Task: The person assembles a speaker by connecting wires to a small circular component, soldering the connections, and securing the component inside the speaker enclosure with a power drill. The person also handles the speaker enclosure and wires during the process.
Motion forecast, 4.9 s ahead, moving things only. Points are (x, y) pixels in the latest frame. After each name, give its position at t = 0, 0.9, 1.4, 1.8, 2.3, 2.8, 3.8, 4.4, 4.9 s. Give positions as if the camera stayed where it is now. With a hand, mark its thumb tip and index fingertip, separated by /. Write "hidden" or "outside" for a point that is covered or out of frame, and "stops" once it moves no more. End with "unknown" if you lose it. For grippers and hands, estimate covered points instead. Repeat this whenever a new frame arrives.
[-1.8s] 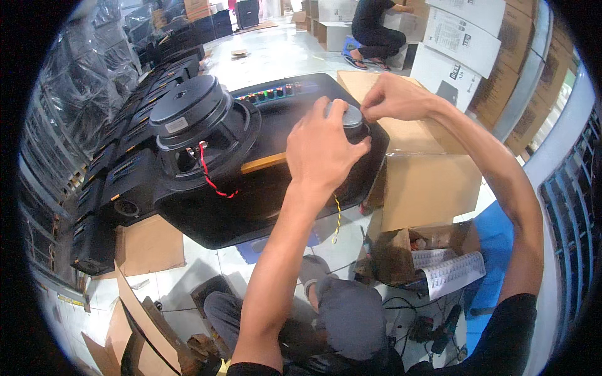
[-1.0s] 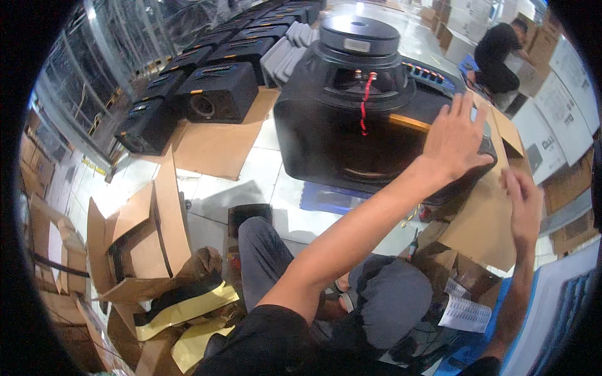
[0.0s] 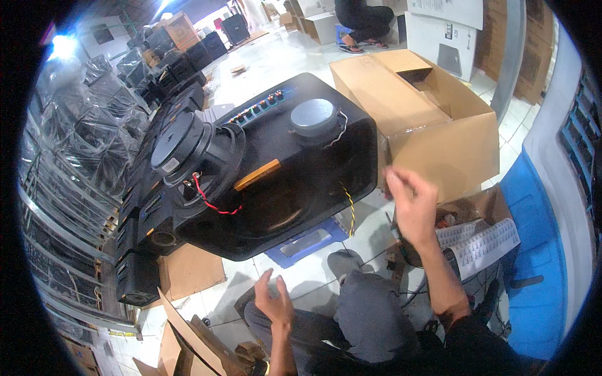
left hand: (279, 279)/(270, 272) (317, 290)/(310, 282) (313, 212)/(299, 190) (343, 141)/(301, 97) (342, 139)/(299, 102) (343, 138)/(304, 102) (344, 142)/(304, 107) (342, 138)/(299, 97) (319, 265)/(310, 253)
right hand: (389, 176)/(388, 172) (353, 116)/(348, 109) (355, 116)/(350, 108) (364, 123)/(354, 117) (360, 113)/(351, 105) (357, 120)/(349, 111) (348, 110)/(350, 106) (363, 104)/(361, 104) (393, 208)/(392, 194)

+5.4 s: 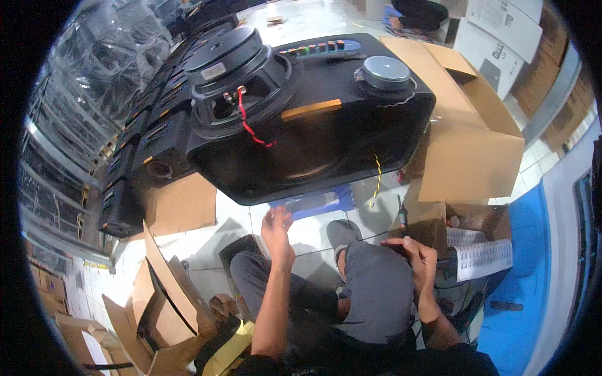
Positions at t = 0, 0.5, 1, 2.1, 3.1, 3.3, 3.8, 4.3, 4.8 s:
teal and grey soldering iron: (404, 217) (404, 217) hidden hidden (413, 243) (419, 258) (527, 226) (382, 157) (401, 178)
coil of solder wire: hidden hidden hidden hidden hidden (230, 277) (250, 259) (326, 264) (342, 263)
left hand: (279, 208)/(275, 208) (284, 231)/(285, 228) (289, 289)/(286, 282) (215, 291)/(215, 287) (242, 269)/(245, 273) (223, 273)/(228, 278) (245, 260)/(255, 252) (326, 252)/(333, 242) (335, 271)/(335, 258)
right hand: (406, 238)/(388, 245) (392, 245)/(366, 247) (385, 282)/(385, 274) (450, 276)/(450, 261) (412, 271)/(407, 260) (413, 288)/(417, 281) (474, 314)/(480, 298) (336, 266)/(376, 252) (367, 259)/(392, 266)

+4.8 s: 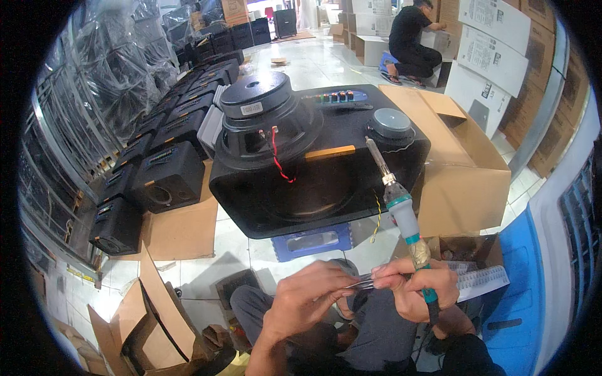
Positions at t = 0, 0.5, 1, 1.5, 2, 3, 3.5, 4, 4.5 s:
teal and grey soldering iron: (403, 212) (422, 231) (426, 212) (483, 161) (449, 153) stops
coil of solder wire: (356, 284) (347, 278) (327, 275) (336, 123) (378, 83) (392, 92) (400, 93) (403, 96) (407, 100)
left hand: (348, 293)/(348, 281) (329, 262)/(348, 268) (340, 271)/(339, 276) (357, 123)/(346, 128) (384, 95)/(371, 97) (393, 103)/(381, 101) (402, 105)/(386, 100) (405, 106)/(390, 103) (408, 109)/(395, 107)
right hand: (378, 278)/(401, 281) (374, 300)/(400, 296) (397, 279)/(421, 277) (505, 203)/(489, 182) (473, 165)/(455, 162) (471, 166)/(451, 165) (470, 167)/(450, 165) (472, 163)/(452, 163) (475, 164)/(453, 163)

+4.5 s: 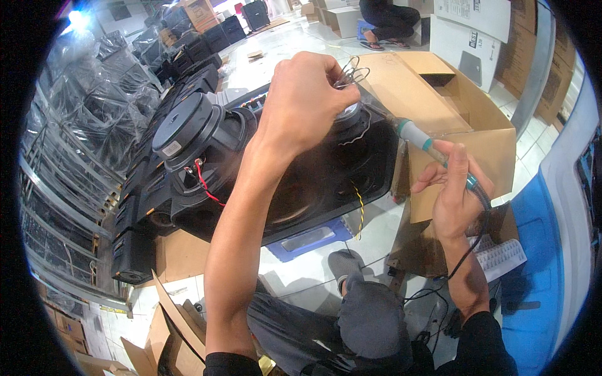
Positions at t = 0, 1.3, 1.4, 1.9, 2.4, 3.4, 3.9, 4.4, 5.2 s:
teal and grey soldering iron: (415, 134) (424, 128) (429, 126) (364, 139) (352, 143) (356, 145) stops
coil of solder wire: (349, 75) (259, 130) (249, 137) (266, 140) (276, 138) (291, 136) (292, 135) (291, 136) (300, 132)
left hand: (352, 87)/(337, 89) (275, 124)/(274, 128) (268, 133)/(270, 139) (278, 137)/(279, 149) (283, 137)/(284, 147) (295, 137)/(293, 142) (297, 137)/(295, 142) (296, 138)/(294, 141) (302, 134)/(298, 141)
right hand: (458, 144)/(430, 143) (472, 144)/(439, 140) (479, 144)/(445, 140) (417, 143)/(393, 148) (393, 153)/(376, 152) (399, 158)/(384, 155) (406, 156)/(386, 153) stops

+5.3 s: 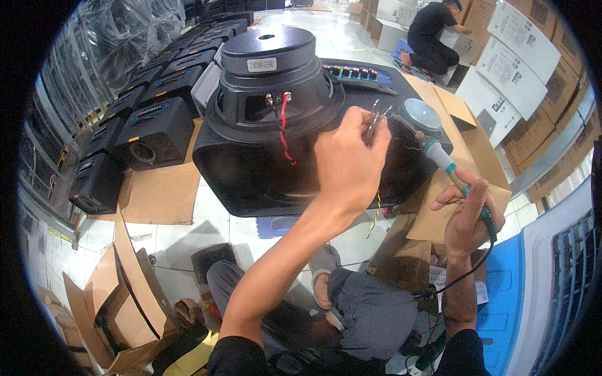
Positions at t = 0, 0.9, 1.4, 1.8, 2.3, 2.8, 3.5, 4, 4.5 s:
teal and grey soldering iron: (438, 155) (448, 156) (443, 163) (395, 123) (383, 104) (378, 103) (377, 104) (373, 106) (372, 107)
coil of solder wire: (376, 119) (286, 254) (205, 206) (220, 124) (226, 110) (246, 109) (262, 106) (218, 138) (224, 138)
left hand: (381, 122)/(370, 125) (297, 244)/(293, 241) (221, 195)/(228, 196) (239, 117)/(238, 121) (246, 103)/(246, 112) (260, 106)/(256, 112) (273, 108)/(265, 110) (232, 128)/(230, 132) (237, 131)/(235, 134)
right hand: (482, 178)/(453, 170) (490, 196)/(462, 175) (512, 205)/(463, 178) (473, 127)/(421, 129) (452, 88)/(412, 101) (447, 86)/(408, 108) (445, 88)/(409, 115) (438, 102)/(403, 120) (434, 107)/(408, 130)

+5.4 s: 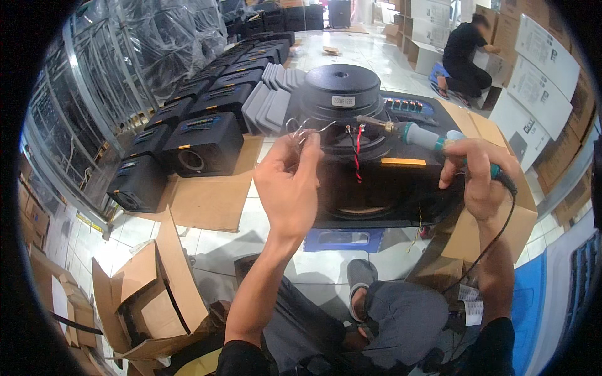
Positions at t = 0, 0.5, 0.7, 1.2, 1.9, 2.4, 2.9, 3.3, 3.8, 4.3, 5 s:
teal and grey soldering iron: (420, 137) (416, 125) (419, 120) (419, 113) stops
coil of solder wire: (299, 137) (309, 127) (309, 126) (313, 124) (310, 124) (315, 122) (318, 123) (321, 122) (322, 125) (324, 125) (307, 134)
left hand: (314, 139)/(316, 142) (320, 131)/(322, 136) (320, 129)/(321, 132) (324, 128)/(325, 129) (322, 130)/(322, 130) (324, 129)/(326, 131) (327, 132)/(326, 133) (329, 132)/(328, 133) (331, 134)/(330, 132) (332, 135)/(331, 133) (319, 136)/(321, 140)
right hand: (471, 140)/(444, 150) (466, 111)/(439, 131) (466, 102)/(443, 124) (462, 91)/(445, 113) (463, 90)/(444, 109) (459, 82)/(444, 102) stops

